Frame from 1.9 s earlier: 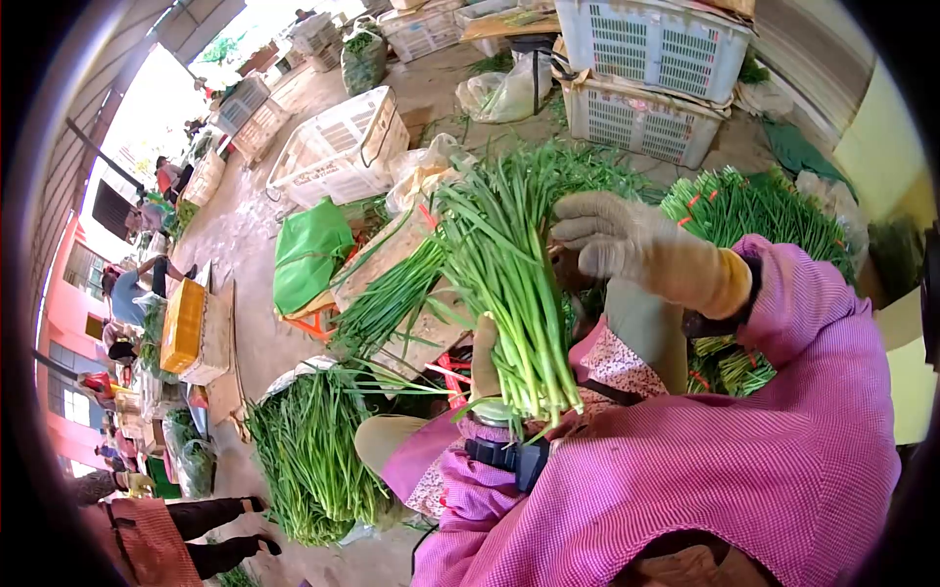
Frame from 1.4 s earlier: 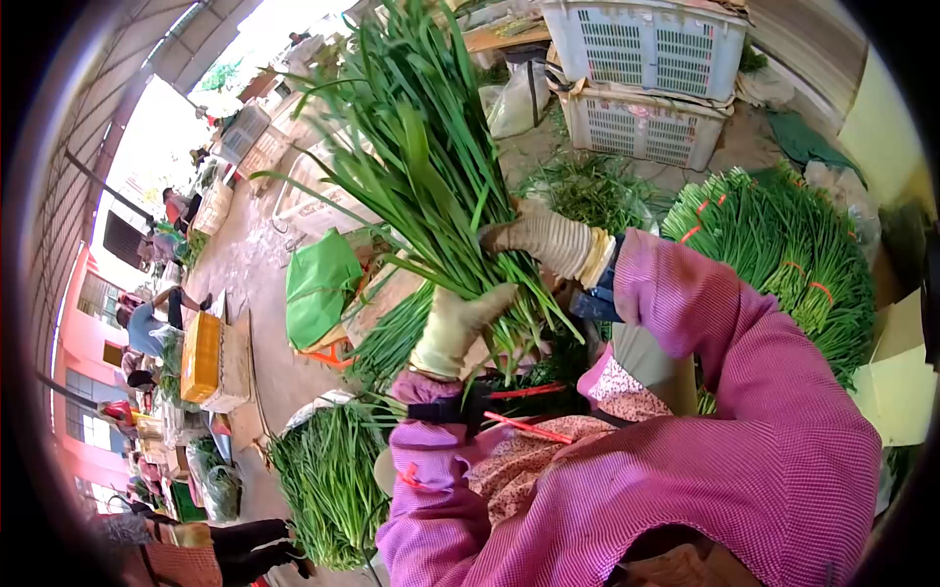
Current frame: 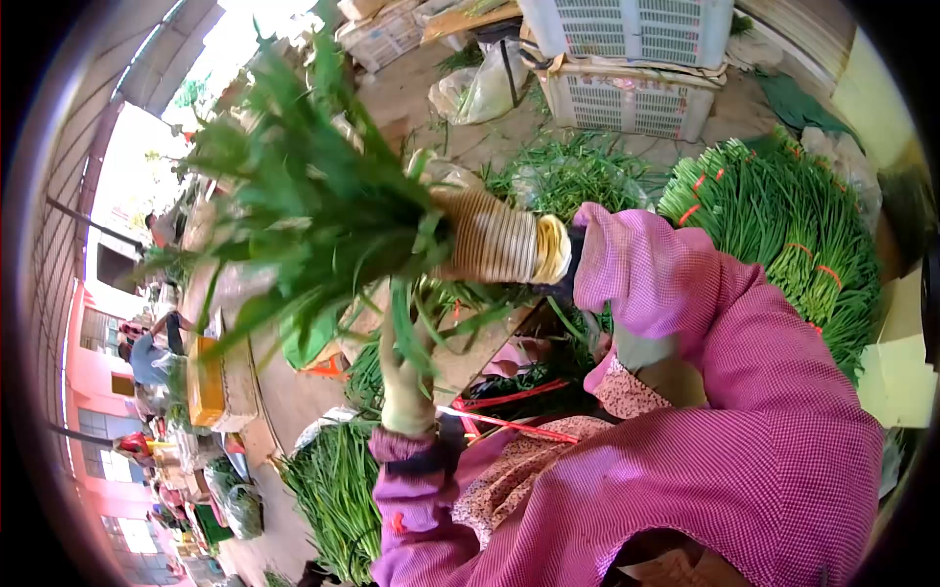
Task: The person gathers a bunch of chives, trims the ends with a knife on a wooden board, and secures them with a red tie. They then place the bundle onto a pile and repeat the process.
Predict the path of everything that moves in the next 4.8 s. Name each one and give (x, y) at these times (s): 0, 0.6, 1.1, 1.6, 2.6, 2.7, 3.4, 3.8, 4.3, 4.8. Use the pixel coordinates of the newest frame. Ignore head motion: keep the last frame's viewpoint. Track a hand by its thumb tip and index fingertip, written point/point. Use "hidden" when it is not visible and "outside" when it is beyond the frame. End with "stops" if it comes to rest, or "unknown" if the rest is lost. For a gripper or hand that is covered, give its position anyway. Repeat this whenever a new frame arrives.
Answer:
bunch of green chives: (345, 213) (494, 430) (462, 441) (481, 493) (504, 487) (506, 488) (506, 492) (500, 499) (502, 498) (509, 501)
left hand: (434, 317)/(430, 283) (468, 449)/(499, 428) (466, 498)/(477, 464) (505, 542)/(501, 508) (515, 526)/(499, 502) (516, 528)/(495, 500) (505, 526)/(477, 504) (500, 526)/(463, 505) (499, 525)/(455, 513) (492, 531)/(462, 520)
right hand: (411, 260)/(396, 228) (519, 502)/(488, 508) (525, 513)/(486, 525) (501, 379)/(489, 378) (506, 417)/(499, 405) (510, 395)/(510, 381) (514, 409)/(521, 402) (524, 459)/(532, 450) (533, 348)/(529, 350) (525, 372)/(527, 381)

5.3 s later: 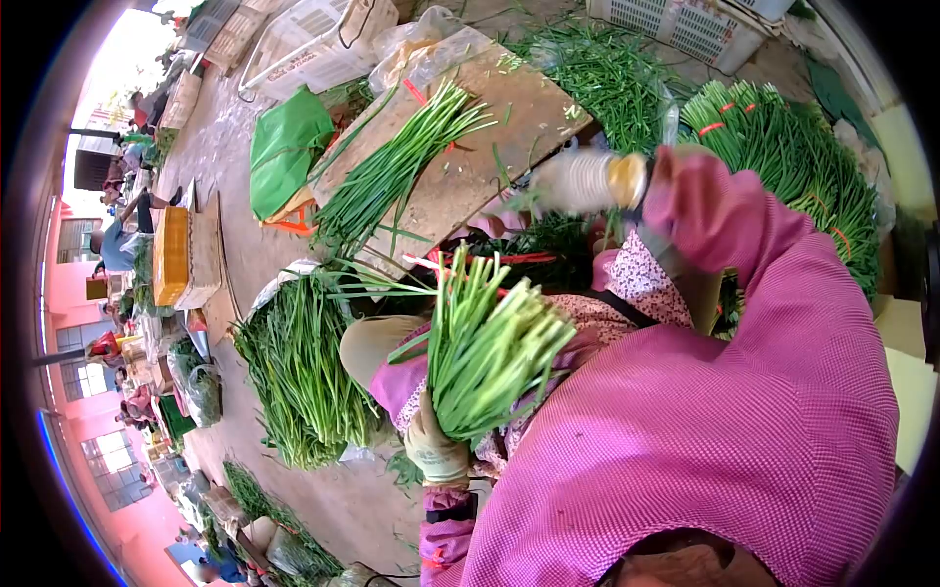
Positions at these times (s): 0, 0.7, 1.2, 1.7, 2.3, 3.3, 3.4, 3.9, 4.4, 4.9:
bunch of green chives: (479, 374) (458, 368) (472, 365) (471, 363) stops
left hand: (462, 408)/(422, 386) (467, 429)/(473, 410) (485, 417)/(490, 394) (466, 414)/(484, 395) (466, 414)/(483, 397) (460, 409)/(484, 392) (458, 409)/(483, 390) (458, 411)/(485, 392) (464, 413)/(497, 400) (469, 421)/(494, 404)
right hand: (549, 209)/(551, 200) (460, 212)/(449, 208) (446, 262)/(460, 248) (515, 105)/(517, 100) (447, 233)/(428, 197) (473, 209)/(474, 211) (484, 176)/(482, 173) (483, 245)/(473, 231) (461, 167)/(444, 147) (518, 100)/(521, 84)

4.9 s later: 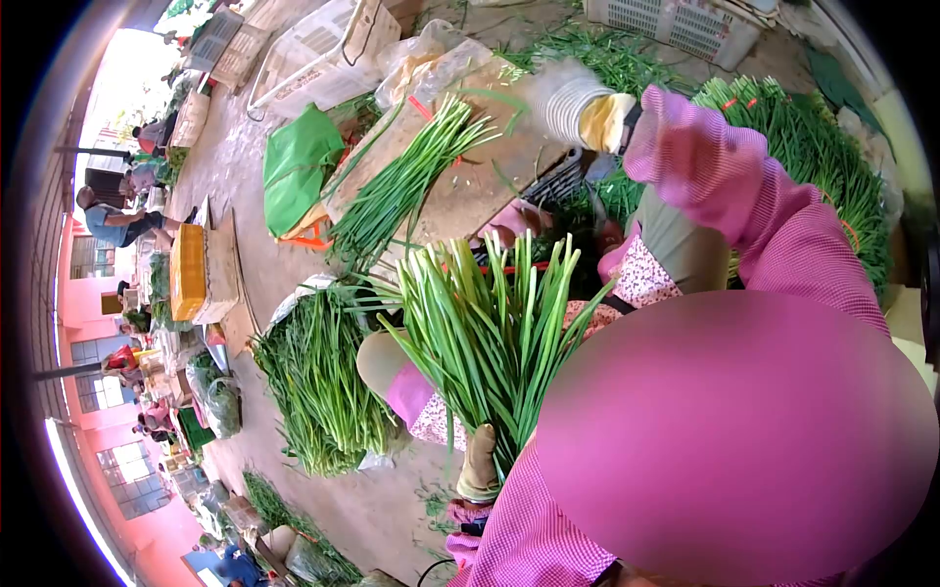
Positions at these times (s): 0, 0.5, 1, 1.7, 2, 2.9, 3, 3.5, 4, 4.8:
bunch of green chives: (489, 367) (488, 369) (467, 371) (493, 382) (502, 370) (509, 365) (512, 365) (516, 362) (514, 362) (513, 355)
left hand: (482, 427)/(507, 410) (476, 424)/(494, 409) (502, 424)/(495, 407) (420, 448)/(337, 396) (462, 368)/(448, 319) (460, 353)/(479, 346) (472, 356)/(477, 347) (464, 355)/(479, 346) (474, 353)/(484, 342) (470, 349)/(484, 320)
right hand: (517, 115)/(520, 98) (540, 113)/(547, 99) (472, 302)/(476, 327) (448, 310)/(455, 337) (451, 296)/(455, 329) (498, 151)/(488, 138) (533, 61)/(532, 45) (486, 255)/(490, 251) (575, 36)/(575, 24) (477, 229)/(472, 204)

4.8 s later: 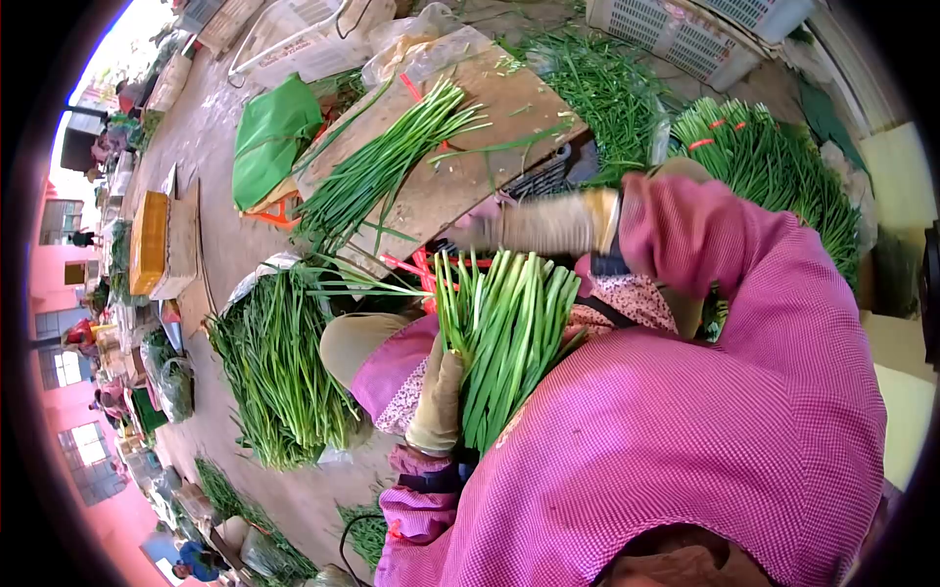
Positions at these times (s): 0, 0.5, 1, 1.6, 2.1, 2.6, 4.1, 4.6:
bunch of green chives: (499, 352) (495, 359) (477, 368) (476, 368) (469, 369) (466, 373) (428, 368) (409, 393)
left hand: (456, 343)/(468, 314) (470, 350)/(471, 324) (465, 370)/(474, 347) (456, 370)/(476, 366) (446, 371)/(470, 366) (436, 378)/(462, 361) (470, 376)/(420, 345) (396, 407)/(432, 380)
right hand: (474, 215)/(466, 189) (498, 204)/(479, 218) (486, 277)/(456, 245) (583, 99)/(586, 71) (555, 155)/(553, 139) (478, 311)/(471, 291) (390, 336)/(385, 339) (401, 224)/(399, 233)

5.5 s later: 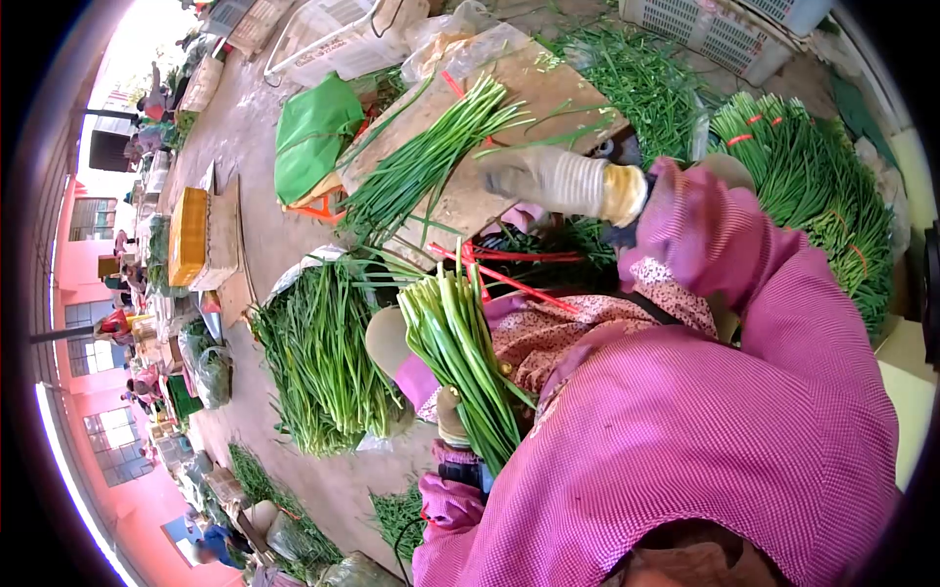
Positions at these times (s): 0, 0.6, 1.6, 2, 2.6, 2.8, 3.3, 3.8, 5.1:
bunch of green chives: (467, 374) (489, 377) (494, 363) (474, 357) (409, 297) (366, 220) (455, 144) (437, 140) (430, 145)
left hand: (449, 389)/(485, 350) (451, 385)/(482, 354) (485, 376)/(520, 350) (462, 371)/(496, 348) (383, 276)/(429, 257) (377, 198)/(388, 188) (469, 135)/(459, 105) (460, 135)/(443, 93) (474, 139)/(447, 99)
right hand: (497, 188)/(482, 183) (513, 206)/(511, 228) (471, 324)/(478, 321) (482, 237)/(479, 238) (459, 242)/(472, 262) (384, 213)/(376, 202) (451, 155)/(448, 158) (465, 51)/(460, 47) (456, 82)/(464, 79)

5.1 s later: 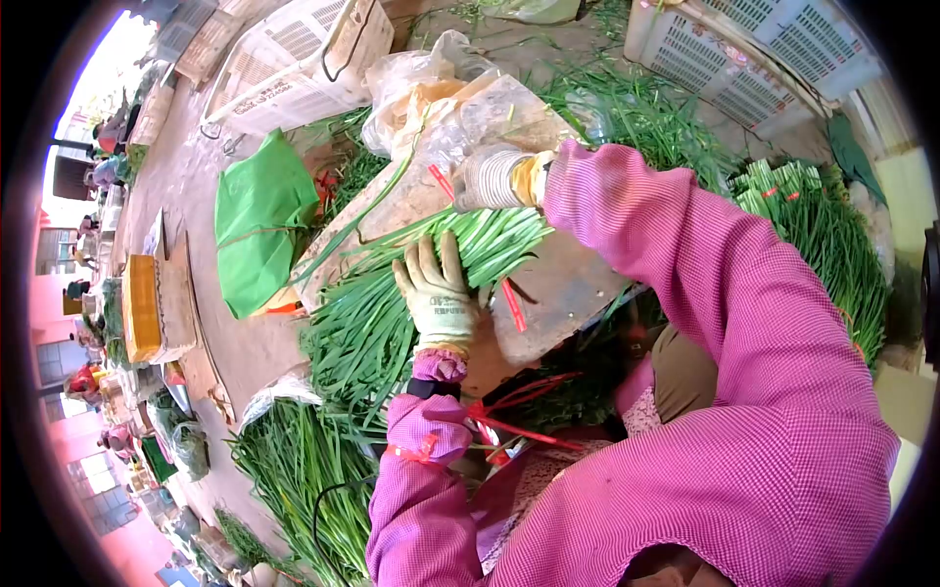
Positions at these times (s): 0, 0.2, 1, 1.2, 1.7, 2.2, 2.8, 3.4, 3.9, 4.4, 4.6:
bunch of green chives: (419, 279) (413, 281) (411, 287) (419, 277) (419, 274) (412, 268) (383, 298) (376, 337) stops
handful of green chives: hidden hidden hidden hidden hidden hidden hidden (342, 525) (351, 541) (323, 537) (336, 543)
left hand: (483, 281)/(444, 227) (482, 284)/(454, 233) (479, 281)/(459, 231) (479, 280)/(456, 228) (500, 286)/(451, 221) (472, 261)/(429, 193) (467, 274)/(436, 220) (333, 533)/(301, 534) (339, 560)/(332, 553) (355, 564)/(345, 564) (351, 586)/(345, 578)
right hand: (456, 196)/(463, 183) (463, 188)/(465, 180) (455, 193)/(458, 191) (497, 100)/(498, 104) (487, 117)/(485, 113) (520, 223)/(534, 217) (481, 256)/(443, 232) (513, 278)/(446, 211) (344, 513)/(331, 488) (321, 558)/(351, 552) (340, 557)/(363, 530)

